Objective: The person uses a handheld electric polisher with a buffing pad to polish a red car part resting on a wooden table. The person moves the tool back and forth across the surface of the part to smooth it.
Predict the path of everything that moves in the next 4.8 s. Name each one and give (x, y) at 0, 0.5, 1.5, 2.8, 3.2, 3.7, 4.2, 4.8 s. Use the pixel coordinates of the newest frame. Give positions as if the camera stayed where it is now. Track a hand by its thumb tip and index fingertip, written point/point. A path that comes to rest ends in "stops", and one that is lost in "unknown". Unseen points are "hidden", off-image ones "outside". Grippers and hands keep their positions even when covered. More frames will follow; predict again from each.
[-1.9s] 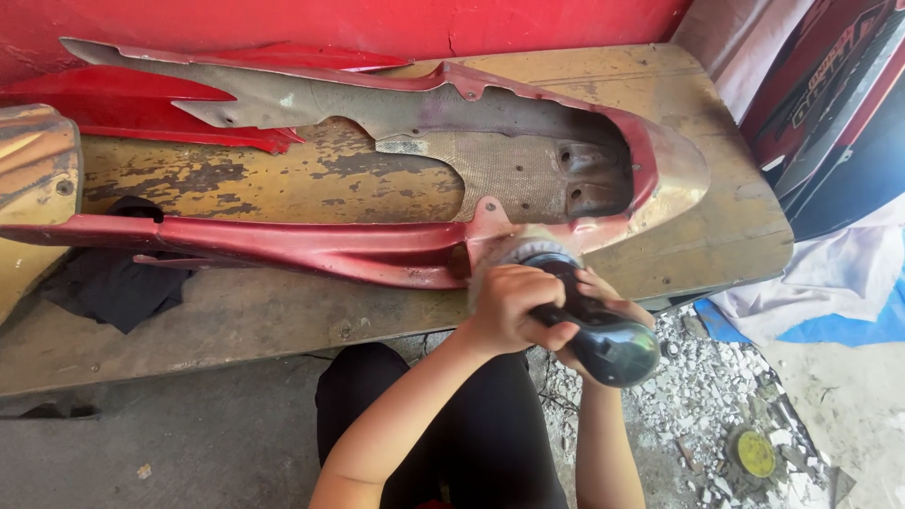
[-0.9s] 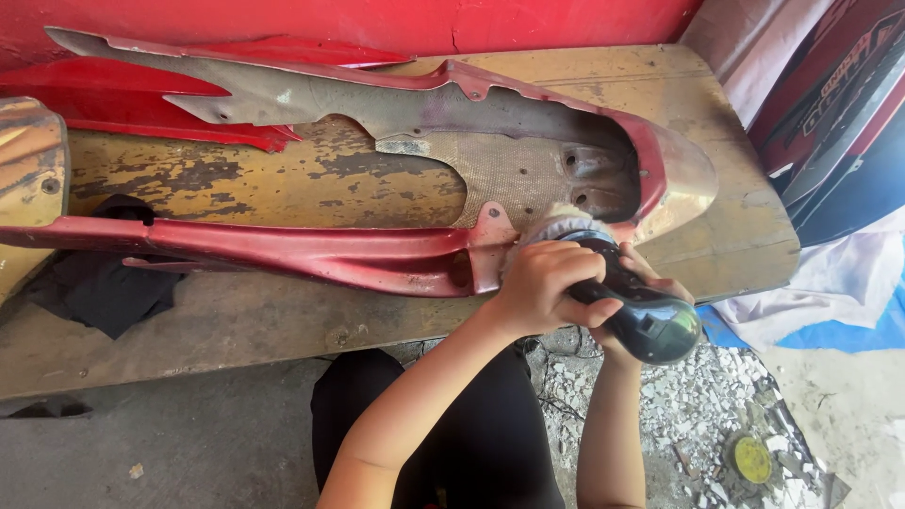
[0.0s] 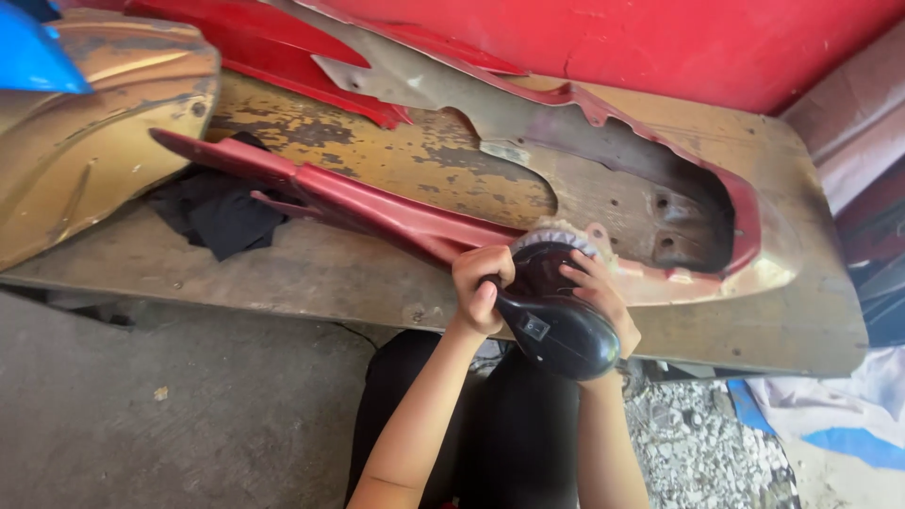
black electric polisher with wool pad: (554, 304) (498, 289) (465, 286) (417, 237) (379, 195) (386, 200) (379, 217) (428, 260)
left hand: (493, 283)/(496, 284) (435, 286)/(444, 291) (396, 287)/(413, 297) (341, 219)/(369, 236) (287, 158)/(320, 178) (299, 172)/(332, 186) (297, 192)/(331, 203) (346, 250)/(371, 256)
right hand: (565, 298)/(577, 295) (516, 289)/(532, 282) (481, 285)/(491, 265) (395, 276)/(426, 209) (362, 229)/(395, 148) (372, 233)/(402, 156) (362, 252)/(383, 176) (428, 269)/(445, 236)

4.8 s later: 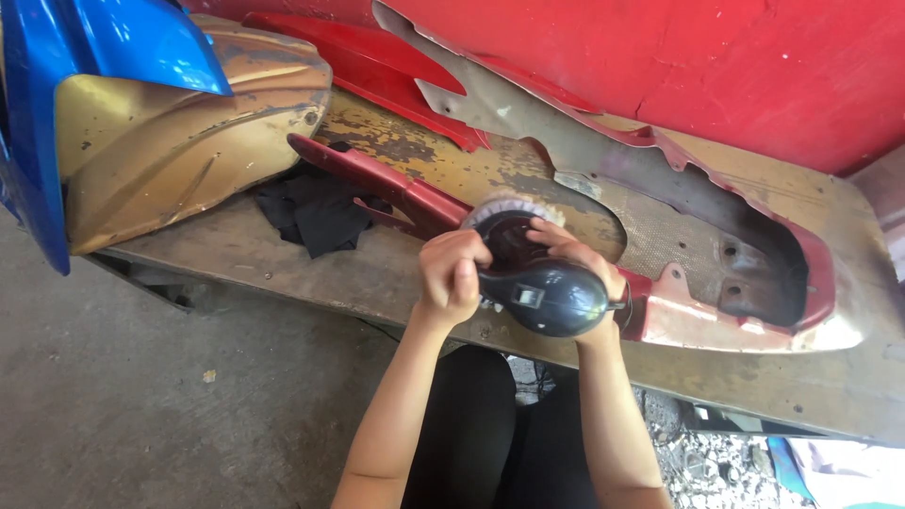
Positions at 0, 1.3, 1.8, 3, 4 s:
black electric polisher with wool pad: (533, 274) (627, 324) (646, 317) (621, 360) (500, 322)
left hand: (472, 256)/(478, 264) (586, 285)/(578, 300) (594, 254)/(594, 276) (586, 339)/(568, 347) (419, 337)/(441, 338)
right hand: (527, 283)/(548, 254) (585, 335)/(646, 308) (611, 329)/(669, 287) (646, 369)/(648, 353) (505, 336)/(510, 335)

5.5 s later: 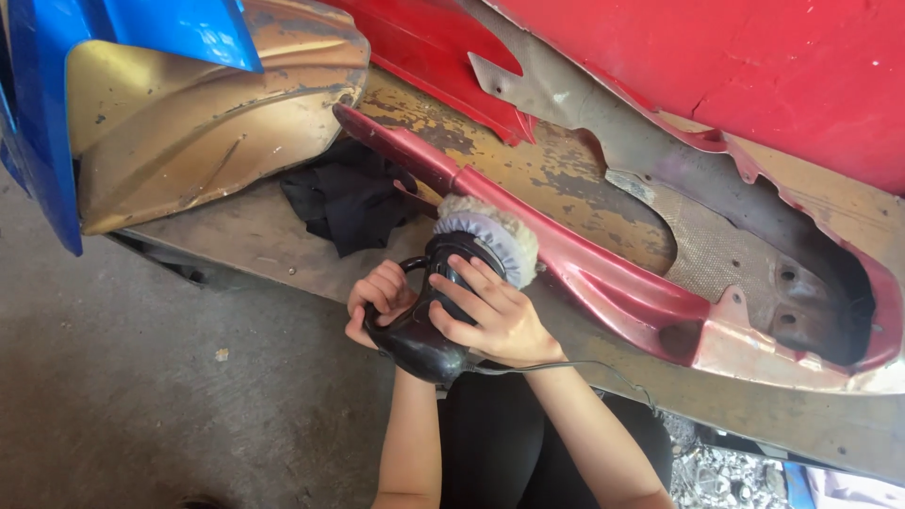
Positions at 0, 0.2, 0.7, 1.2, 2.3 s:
black electric polisher with wool pad: (450, 294) (439, 275) (408, 257) (384, 242) (347, 217)
left hand: (358, 309)/(381, 310) (340, 294)/(367, 295) (309, 278)/(338, 278) (284, 262)/(315, 261) (238, 236)/(271, 242)
right hand: (449, 313)/(436, 308) (443, 300)/(426, 291) (413, 292)/(392, 271) (394, 273)/(361, 250) (345, 252)/(313, 226)

